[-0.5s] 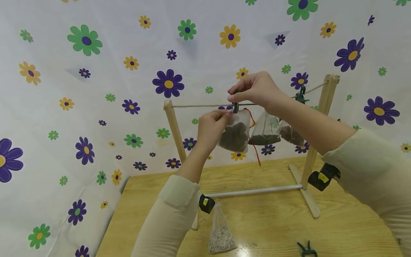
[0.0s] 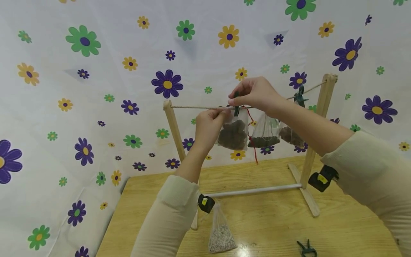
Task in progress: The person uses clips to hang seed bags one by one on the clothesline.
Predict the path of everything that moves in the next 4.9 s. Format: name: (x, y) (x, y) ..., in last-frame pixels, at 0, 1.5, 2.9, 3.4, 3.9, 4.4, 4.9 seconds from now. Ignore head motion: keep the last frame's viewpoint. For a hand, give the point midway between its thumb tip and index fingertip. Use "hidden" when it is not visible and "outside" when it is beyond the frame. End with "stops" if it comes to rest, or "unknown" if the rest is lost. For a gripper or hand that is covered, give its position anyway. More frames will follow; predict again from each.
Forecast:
left hand: (222, 112) (215, 148) (208, 198) (210, 207) (212, 210) stops
right hand: (223, 103) (233, 127) (269, 202) (281, 216) (289, 226) (289, 233) (289, 235)

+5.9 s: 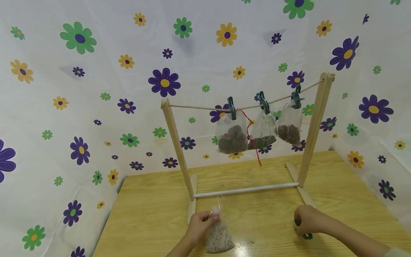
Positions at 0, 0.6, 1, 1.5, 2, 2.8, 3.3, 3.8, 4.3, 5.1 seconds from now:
mesh bag of pale seeds: (218, 236) (219, 229) (215, 213) (205, 187) (203, 163) (204, 139) (204, 134) (205, 133) (205, 133) (203, 139)
green plastic clip: (304, 230) (293, 214) (284, 200) (281, 180) (273, 164) (232, 117) (207, 97) (199, 102) (197, 105) (197, 105)
left hand: (211, 212) (211, 213) (207, 198) (198, 174) (194, 148) (194, 121) (194, 116) (194, 114) (195, 114) (190, 120)
right hand: (288, 223) (276, 213) (267, 201) (265, 182) (259, 169) (217, 116) (196, 93) (189, 96) (187, 99) (194, 104)

